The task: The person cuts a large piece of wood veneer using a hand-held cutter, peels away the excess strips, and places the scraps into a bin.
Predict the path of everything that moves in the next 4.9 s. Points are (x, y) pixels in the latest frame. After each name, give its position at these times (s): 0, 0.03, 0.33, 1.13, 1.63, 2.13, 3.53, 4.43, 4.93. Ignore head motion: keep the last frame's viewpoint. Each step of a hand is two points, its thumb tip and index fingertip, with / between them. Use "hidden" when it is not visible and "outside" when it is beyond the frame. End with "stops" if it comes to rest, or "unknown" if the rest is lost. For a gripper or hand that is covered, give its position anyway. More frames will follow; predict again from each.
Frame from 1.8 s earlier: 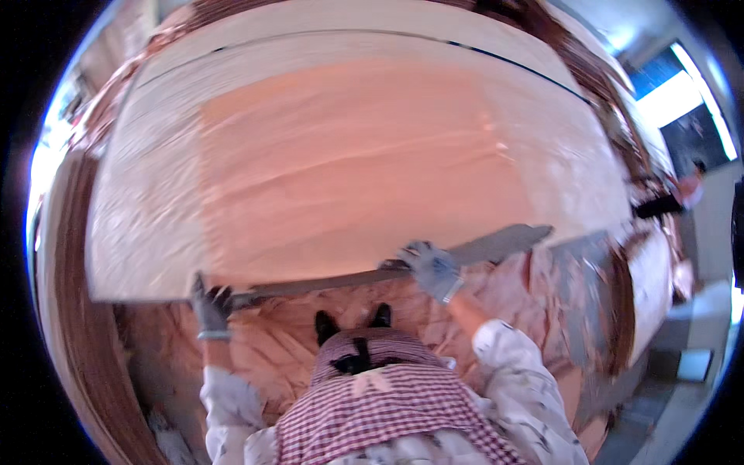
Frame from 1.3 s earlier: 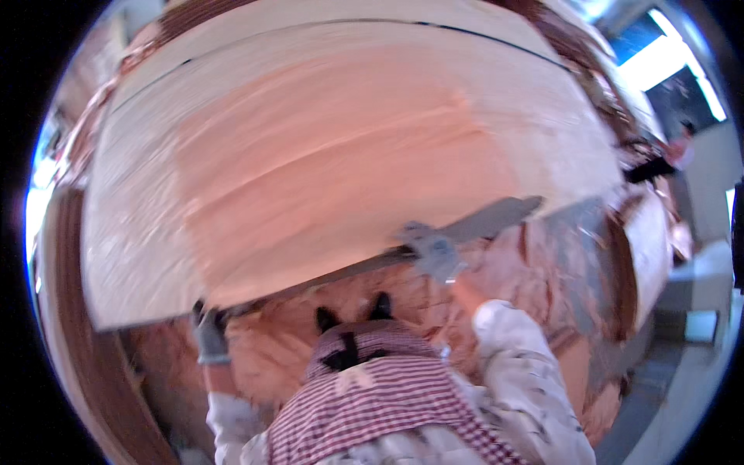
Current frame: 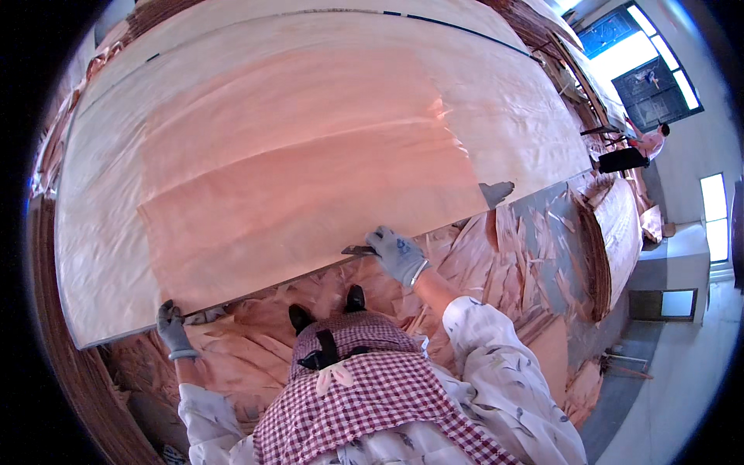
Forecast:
large orange veneer sheet: (302, 157) (303, 158) (285, 157) (286, 165) (290, 153) stops
black hand-held cutter: (359, 250) (359, 250) (378, 249) (384, 243) (264, 263) (183, 278) (211, 233) (428, 177) (415, 148)
left hand: (175, 310)/(170, 301) (175, 309)/(170, 301) (173, 308)/(170, 299) (182, 311)/(178, 300) (175, 297)/(168, 282) (179, 293)/(169, 274) (176, 292)/(154, 278) (244, 259)/(220, 229) (249, 259)/(225, 232)
right hand: (379, 253)/(374, 241) (379, 254)/(375, 242) (382, 255)/(378, 241) (394, 249)/(393, 238) (275, 276)/(280, 273) (199, 293)/(204, 284) (231, 224)/(225, 219) (443, 179)/(441, 176) (427, 153)/(422, 147)

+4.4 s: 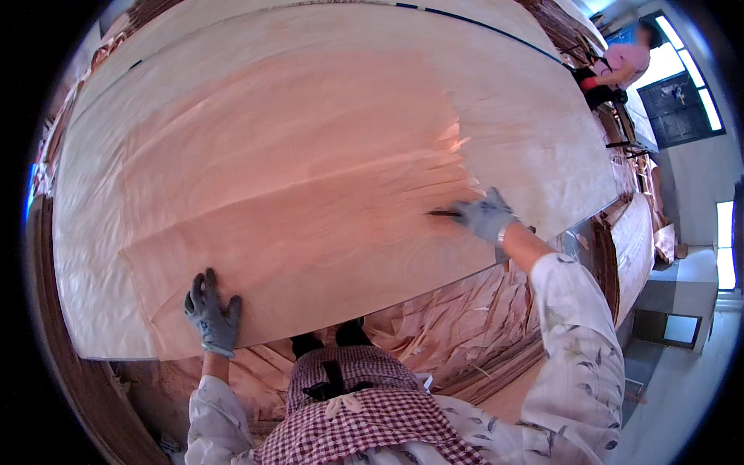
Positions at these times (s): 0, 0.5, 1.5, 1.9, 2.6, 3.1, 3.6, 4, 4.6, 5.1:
large orange veneer sheet: (296, 174) (296, 174) (454, 75) (451, 130) stops
black hand-held cutter: (445, 213) (433, 188) (426, 338) (421, 386) (424, 352) (285, 234) (286, 233) (267, 299) (193, 310) (152, 306)
white tape strip: hidden hidden hidden hidden (405, 371) (289, 280) (308, 298) (294, 340) (196, 321) (180, 307)
left hand: (234, 301)/(207, 272) (240, 300)/(213, 272) (240, 300)/(206, 275) (235, 296)/(202, 274) (234, 297)/(214, 272) (239, 298)/(219, 271) (270, 275)/(271, 249) (281, 273)/(282, 245) (183, 339)/(164, 328) (187, 339)/(168, 327)
right hand: (462, 219)/(460, 213) (447, 196)/(441, 186) (599, 135)/(598, 120) (426, 398)/(410, 383) (411, 370)/(410, 354) (277, 260)/(278, 256) (279, 256)/(284, 254) (269, 321)/(277, 325) (200, 327)/(203, 317) (158, 308)/(157, 303)

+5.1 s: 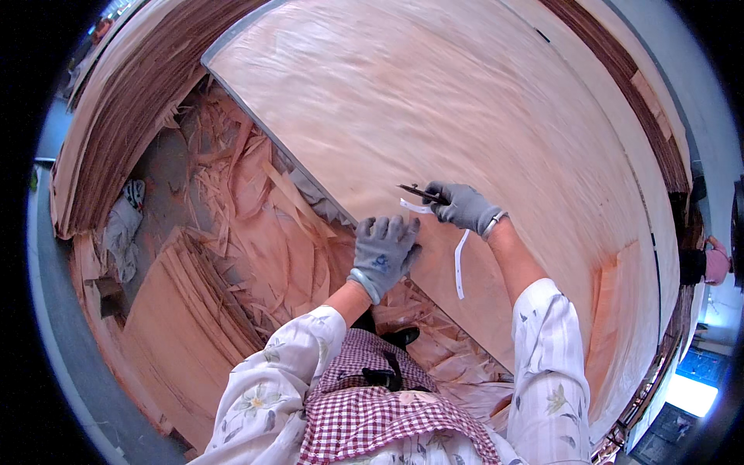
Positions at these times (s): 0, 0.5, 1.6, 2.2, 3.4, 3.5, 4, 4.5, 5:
large orange veneer sheet: (614, 316) (614, 316) (614, 316) (614, 316) (614, 316) (614, 316) (614, 316) (597, 350) (598, 350)
black hand-held cutter: (423, 194) (459, 198) (431, 245) (450, 342) (564, 375) (572, 380) (559, 385) (572, 412) (574, 415)
white tape strip: (460, 242) (476, 243) (425, 279) (445, 355) (553, 386) (560, 398) (535, 353) (554, 355) (553, 347)
left hand: (413, 253)/(413, 224) (419, 248)/(426, 201) (395, 285)/(406, 260) (381, 279)/(401, 250) (542, 365)/(556, 350) (544, 365)/(558, 352) (571, 345)/(570, 338) (587, 328)/(584, 330) (591, 310)/(589, 311)
right hand: (436, 209)/(428, 199) (460, 216)/(468, 218) (421, 265)/(419, 258) (447, 348)/(443, 346) (558, 384)/(556, 373) (567, 388)/(568, 373) (552, 393)/(562, 380) (561, 414)/(564, 407) (561, 420)/(562, 411)

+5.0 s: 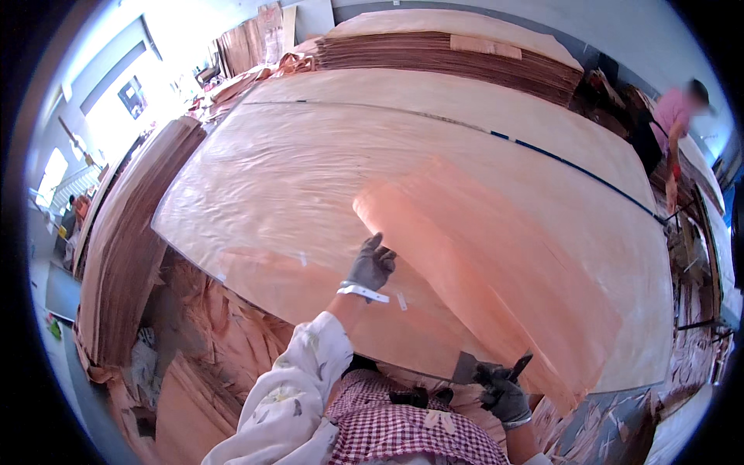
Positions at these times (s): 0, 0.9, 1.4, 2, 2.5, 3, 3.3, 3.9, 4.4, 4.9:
large orange veneer sheet: (494, 273) (431, 86) (436, 181) (463, 177) (439, 185) (434, 191) (427, 185) (431, 173) (438, 199) (440, 204)
black hand-held cutter: (518, 367) (601, 113) (454, 209) (457, 205) (522, 222) (514, 241) (472, 241) (475, 240) (465, 251) (447, 245)
white tape strip: (365, 292) (257, 138) (264, 238) (275, 232) (283, 238) (284, 235) (294, 235) (284, 190) (281, 232) (277, 208)
left hand: (377, 235)/(386, 239) (277, 83)/(281, 85) (283, 203)/(283, 202) (297, 199)/(296, 196) (300, 206)/(297, 199) (304, 202)/(303, 198) (304, 193)/(299, 190) (296, 144)/(291, 141) (297, 197)/(297, 197) (327, 180)/(333, 173)
right hand: (494, 381)/(490, 370) (554, 119)/(563, 101) (439, 217)/(436, 216) (447, 206)/(447, 207) (498, 218)/(507, 214) (503, 245)/(517, 242) (477, 243)/(477, 234) (473, 243)/(473, 235) (464, 256)/(466, 245) (457, 252)/(457, 239)

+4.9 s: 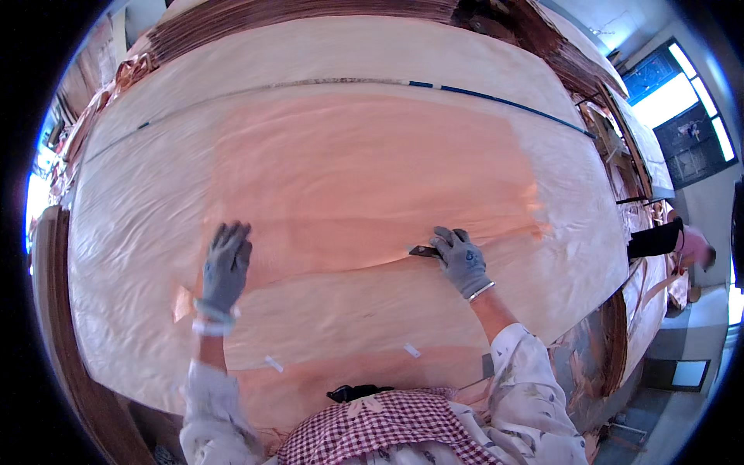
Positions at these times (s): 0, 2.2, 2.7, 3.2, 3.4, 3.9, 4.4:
black hand-held cutter: (425, 252) (321, 267) (331, 268) (234, 214) (230, 213) (345, 262) (388, 255)
white tape strip: (213, 328) (141, 291) (203, 259) (212, 254) (213, 254) (191, 280) (269, 286)
left hand: (244, 246)/(243, 228) (127, 236)/(133, 218) (220, 220)/(221, 206) (221, 215)/(218, 200) (219, 215)/(219, 205) (237, 230)/(242, 209) (331, 284)/(331, 225)
right hand: (440, 256)/(436, 242) (339, 264)/(324, 255) (344, 267)/(334, 256) (246, 225)/(252, 221) (245, 226)/(251, 220) (363, 271)/(355, 256) (416, 258)/(411, 253)

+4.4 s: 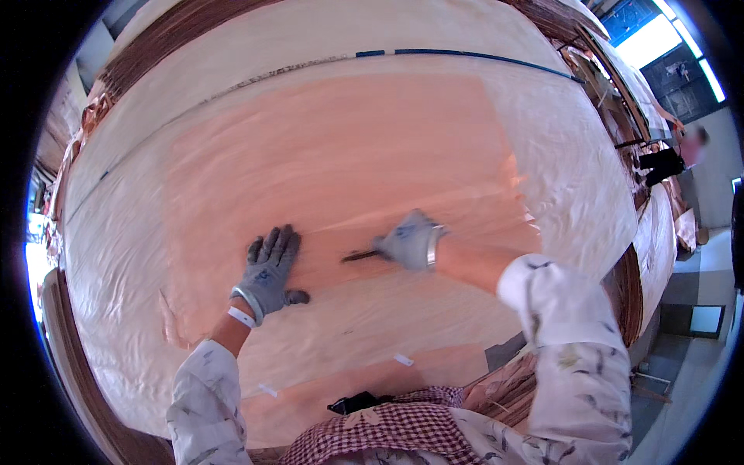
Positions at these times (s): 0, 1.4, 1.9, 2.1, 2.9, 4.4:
black hand-held cutter: (362, 256) (511, 181) (512, 212) (514, 320) (455, 250) (449, 202)
white tape strip: (242, 316) (361, 276) (358, 246) (360, 229) (380, 237) (462, 258)
thin ragged veneer strip: hidden (494, 229) (475, 238) (437, 329) (443, 340) (443, 340)
left hand: (306, 299)/(293, 236) (417, 248)/(435, 217) (425, 232)/(436, 214) (424, 221)/(429, 212) (427, 229)/(434, 212) (430, 245)/(442, 221)
right hand: (394, 254)/(388, 248) (533, 174)/(529, 172) (513, 229)/(511, 216) (513, 339)/(502, 326) (450, 263)/(445, 242) (443, 223)/(455, 216)

